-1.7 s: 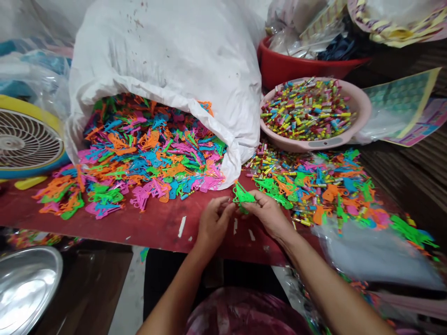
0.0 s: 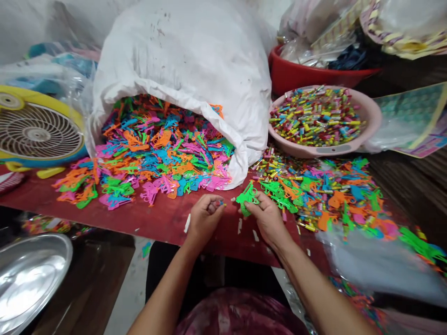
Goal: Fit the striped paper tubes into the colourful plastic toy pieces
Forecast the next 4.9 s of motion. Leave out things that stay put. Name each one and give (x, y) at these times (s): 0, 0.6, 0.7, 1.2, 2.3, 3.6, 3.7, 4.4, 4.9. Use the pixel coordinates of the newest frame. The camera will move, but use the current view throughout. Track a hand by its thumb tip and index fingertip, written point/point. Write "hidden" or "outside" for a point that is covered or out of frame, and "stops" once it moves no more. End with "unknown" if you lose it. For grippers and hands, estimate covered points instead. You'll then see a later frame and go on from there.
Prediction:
green plastic toy gun: (247, 198) (253, 201) (252, 202) (248, 204) (338, 166) hidden hidden hidden hidden
yellow-green striped paper tube: (213, 202) (213, 202) (213, 202) (213, 202) (210, 203) (211, 193) (208, 192) (213, 191) (215, 194)
red and blue striped paper tube: (220, 202) (236, 203) (237, 204) (237, 204) hidden hidden hidden hidden hidden
orange and pink plastic toy gun: hidden hidden hidden hidden hidden (220, 174) (221, 175) (236, 178) (233, 192)
left hand: (222, 205)/(221, 200) (241, 206)/(242, 200) (241, 206)/(243, 202) (240, 206)/(243, 207) (208, 209)/(204, 208) (221, 195)/(219, 190) (220, 194)/(217, 190) (225, 191)/(224, 189) (226, 196)/(225, 191)
right hand: (244, 202)/(245, 198) (253, 205)/(253, 204) (252, 205)/(252, 205) (247, 208)/(246, 206) (322, 169)/(336, 167) (220, 176)/(224, 176) (222, 177)/(225, 177) (239, 190)/(242, 192) (248, 187)/(243, 182)

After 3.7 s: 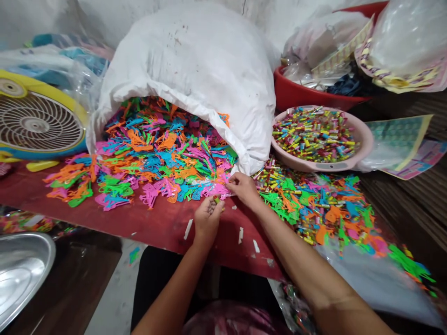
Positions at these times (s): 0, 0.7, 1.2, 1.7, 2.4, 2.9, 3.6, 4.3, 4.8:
yellow-green striped paper tube: (216, 199) (222, 198) (224, 201) (238, 215) stops
orange and pink plastic toy gun: (225, 182) (243, 187) (238, 200) (249, 219) (256, 204) (252, 206) (254, 211) (255, 220) (259, 214)
left hand: (224, 201)/(221, 197) (231, 199)/(229, 197) (232, 204)/(230, 199) (241, 216)/(243, 212) (246, 214)/(242, 220) (246, 214)/(244, 219) (248, 216)/(245, 222) (246, 216)/(248, 218) (245, 216)/(244, 224)
right hand: (226, 184)/(229, 185) (246, 198)/(247, 201) (254, 196)/(248, 191) (252, 226)/(253, 229) (261, 209)/(261, 210) (254, 213)/(253, 213) (257, 215)/(259, 219) (247, 228)/(250, 225) (255, 214)/(253, 216)

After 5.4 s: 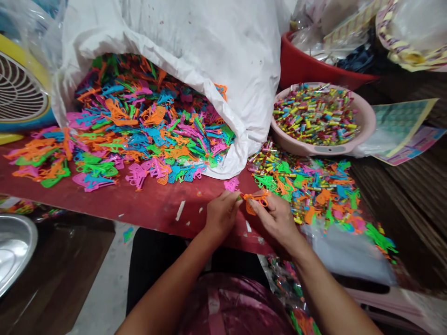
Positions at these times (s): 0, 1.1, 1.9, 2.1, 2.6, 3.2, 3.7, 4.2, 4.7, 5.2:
orange and pink plastic toy gun: (255, 199) (316, 174) hidden hidden hidden hidden hidden hidden hidden hidden
pink plastic toy gun: (231, 184) (231, 184) (231, 187) (232, 183) (255, 193) (286, 190) (269, 191) (268, 191) (264, 193) (264, 189)
pale pink striped paper tube: hidden hidden hidden hidden hidden (258, 173) (254, 188) (250, 189) stops
left hand: (241, 200)/(243, 197) (231, 199)/(223, 199) (209, 170)/(210, 168) (216, 161)/(218, 157) (258, 166)/(263, 167) (265, 173)/(257, 168) (256, 190)/(250, 188) (254, 193)/(252, 185) (255, 196)/(253, 188) (252, 198)/(256, 191)
right hand: (251, 201)/(253, 209) (325, 168)/(331, 175) (238, 188)/(237, 192) (238, 188)/(234, 187) (260, 199)/(257, 205) (281, 194)/(277, 192) (268, 192)/(263, 193) (267, 194)/(263, 197) (262, 196)/(260, 199) (263, 194)/(262, 200)

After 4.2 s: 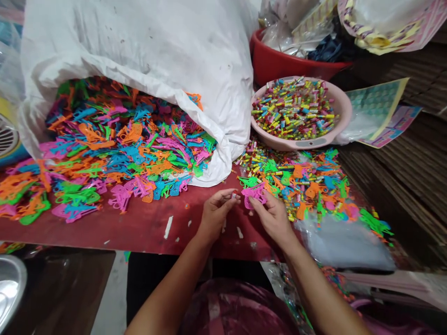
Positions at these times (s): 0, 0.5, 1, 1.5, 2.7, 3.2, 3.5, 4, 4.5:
pink plastic toy gun: (254, 195) (250, 197) (249, 193) hidden (328, 184) stops
blue plastic toy gun: hidden hidden hidden hidden hidden (165, 191) (157, 192) (171, 184) (196, 200)
yellow striped paper tube: hidden hidden hidden hidden hidden (199, 213) (195, 211) (187, 208) (178, 207)
left hand: (238, 200)/(237, 192) (240, 203)/(238, 194) (238, 205)/(241, 197) (232, 172)/(232, 173) (212, 164)/(213, 165) (200, 217)/(205, 210) (201, 217)/(202, 221) (191, 210)/(192, 203) (186, 205)/(188, 211)

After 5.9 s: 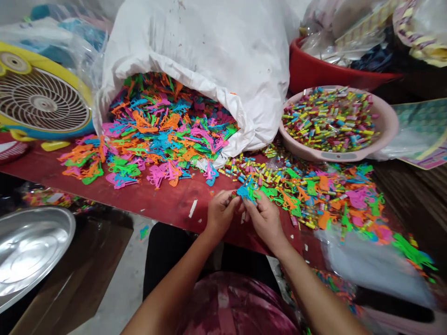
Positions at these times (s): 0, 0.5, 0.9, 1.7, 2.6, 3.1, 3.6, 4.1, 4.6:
blue and pink plastic toy gun: (210, 174) (210, 174) (210, 174) (210, 174) (210, 177) (228, 181) (237, 198) (237, 198) (248, 189)
blue striped paper tube: hidden hidden hidden hidden (209, 192) (226, 195) (229, 196) stops
left hand: (239, 198)/(241, 201) (238, 198)/(240, 206) (238, 200)/(242, 204) (244, 177)/(238, 177) (215, 193)/(207, 184) (233, 197)/(229, 190) (236, 199)/(234, 193) (234, 194)/(231, 187) (238, 197)/(236, 191)

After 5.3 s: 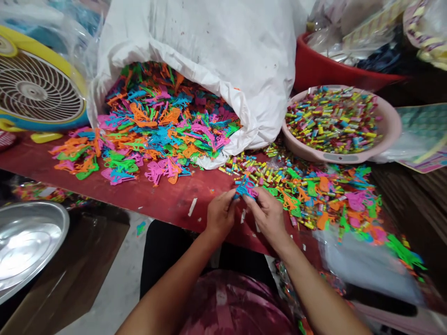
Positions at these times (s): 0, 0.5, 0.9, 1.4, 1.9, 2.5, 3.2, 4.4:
blue and pink plastic toy gun: (246, 188) (359, 170) hidden hidden hidden hidden hidden hidden
green and blue plastic toy gun: hidden hidden hidden (219, 157) (232, 184) (236, 185) (236, 194) (247, 189)
magenta striped paper tube: hidden (244, 196) (233, 192) (209, 188) (215, 191) (221, 196) (217, 195) (225, 194)
left hand: (239, 200)/(244, 192) (241, 197)/(244, 195) (236, 193)/(235, 191) (218, 185)/(215, 183) (228, 187)/(220, 186) (234, 192)/(228, 191) (229, 190)/(226, 187) (234, 195)/(232, 191)
right hand: (246, 197)/(243, 197) (352, 177)/(354, 179) (262, 171)/(256, 167) (221, 158)/(222, 161) (235, 196)/(238, 198) (246, 199)/(241, 197) (237, 198)/(240, 195) (243, 196)/(245, 197)

